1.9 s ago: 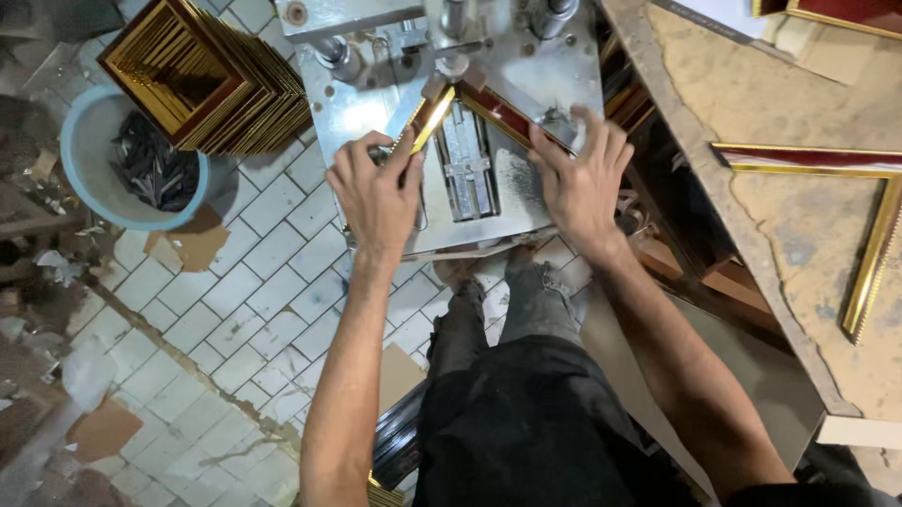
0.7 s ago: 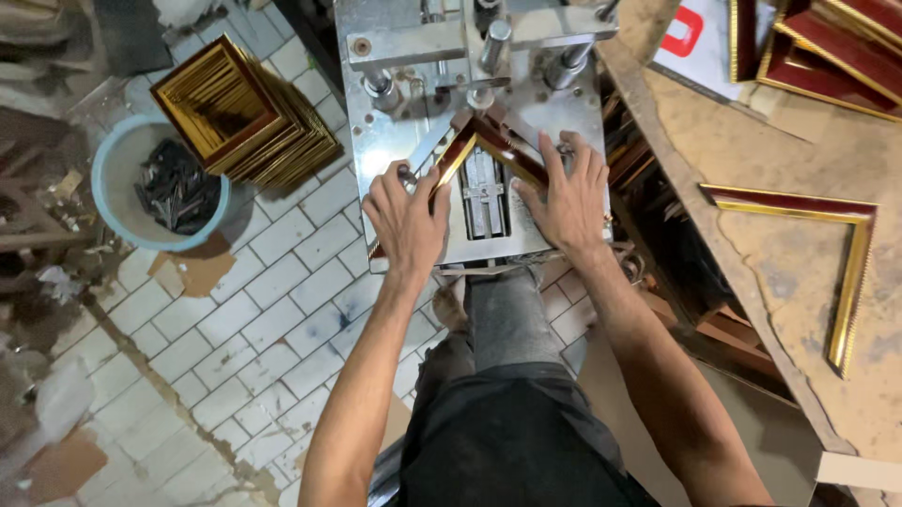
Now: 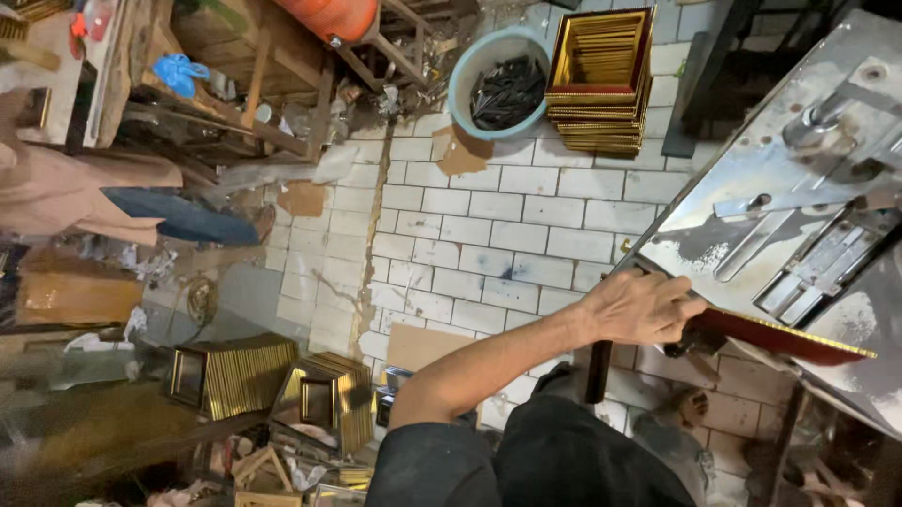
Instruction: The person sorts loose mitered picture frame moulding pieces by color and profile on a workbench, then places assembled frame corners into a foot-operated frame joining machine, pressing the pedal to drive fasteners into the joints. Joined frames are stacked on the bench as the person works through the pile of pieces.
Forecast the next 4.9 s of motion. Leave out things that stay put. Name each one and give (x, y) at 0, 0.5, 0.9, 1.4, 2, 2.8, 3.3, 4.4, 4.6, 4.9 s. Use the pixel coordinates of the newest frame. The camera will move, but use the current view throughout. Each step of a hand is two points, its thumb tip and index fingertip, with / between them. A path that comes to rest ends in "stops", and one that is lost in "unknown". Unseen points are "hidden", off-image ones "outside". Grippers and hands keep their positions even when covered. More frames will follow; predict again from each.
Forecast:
red and gold picture frame assembly: (705, 327) (678, 263) (704, 257) (764, 308) (769, 311) (702, 331) (751, 306) (755, 291) (751, 298) (740, 348)
red and gold L-shaped frame corner: outside outside (861, 372) hidden hidden hidden hidden hidden hidden hidden
left hand: (691, 311)/(702, 296) (643, 260)/(691, 250) (724, 245)/(744, 223) (746, 250)/(758, 224) (760, 248)/(764, 226) (622, 263)/(621, 255) (724, 256)/(737, 230) (717, 229)/(716, 205) (694, 213)/(679, 181) (682, 213)/(657, 195)
right hand: (823, 379)/(855, 356) outside (841, 355)/(866, 315) (836, 307)/(869, 284) (846, 294)/(880, 283) (760, 404)/(818, 434) (825, 350)/(867, 328) (835, 277)/(877, 259) (807, 284)/(849, 255) (647, 405)/(672, 383)

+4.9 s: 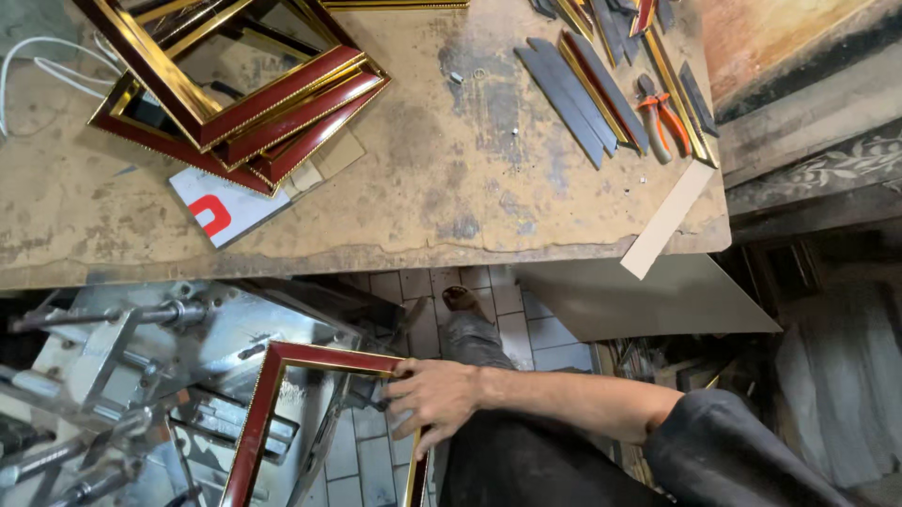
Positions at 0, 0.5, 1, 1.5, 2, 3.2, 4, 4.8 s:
red and gold picture frame assembly: (331, 430) (182, 100) (228, 36) stops
pair of red and gold moulding strips: (578, 99) (578, 99) (578, 99) (502, 159) (510, 133) (218, 388) (212, 392) (452, 180)
red and gold moulding strip: (603, 92) (603, 92) (603, 92) (525, 141) (532, 118) stops
grey-backed moulding strip: (617, 92) (617, 92) (617, 92) (617, 92) (617, 92) hidden hidden (583, 97)
right hand: (417, 458)/(393, 438) (238, 204)/(213, 165) (466, 118)/(489, 76) (506, 203)/(509, 175) (531, 166)/(525, 155) (286, 351)/(255, 342) (260, 369)/(225, 343) (534, 158)/(559, 112)

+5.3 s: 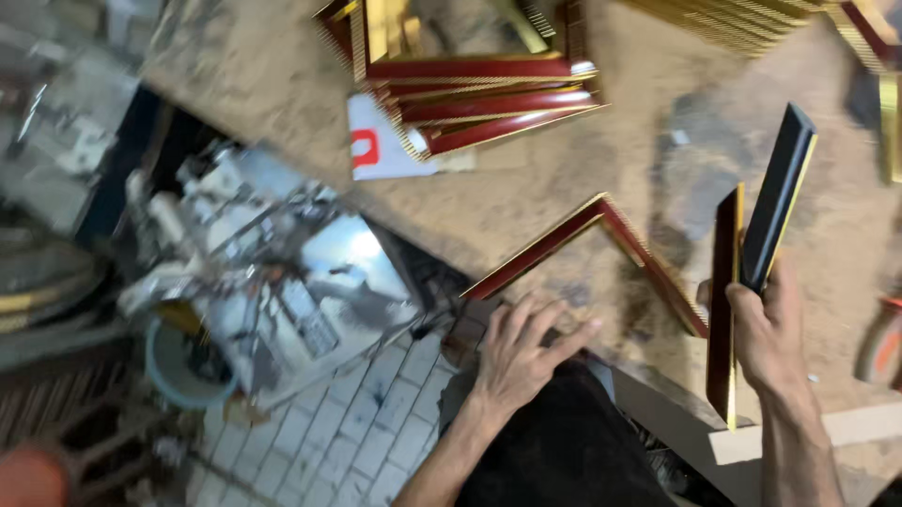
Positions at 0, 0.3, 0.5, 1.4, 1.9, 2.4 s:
red and gold moulding strip: (724, 303) (472, 421) (351, 389) (271, 317) (264, 315) (328, 397)
grey-backed moulding strip: (775, 204) (399, 325) (349, 306) (312, 280) (314, 278) (351, 364)
left hand: (553, 331)/(589, 322) (465, 367)/(461, 370) (347, 375)/(341, 368) (315, 308)/(300, 294) (308, 301)/(293, 285) (354, 341)/(353, 324)
right hand: (719, 290)/(718, 250) (481, 357)/(457, 337) (434, 336)/(421, 299) (366, 272)/(351, 255) (362, 266)/(350, 247) (374, 348)/(359, 325)

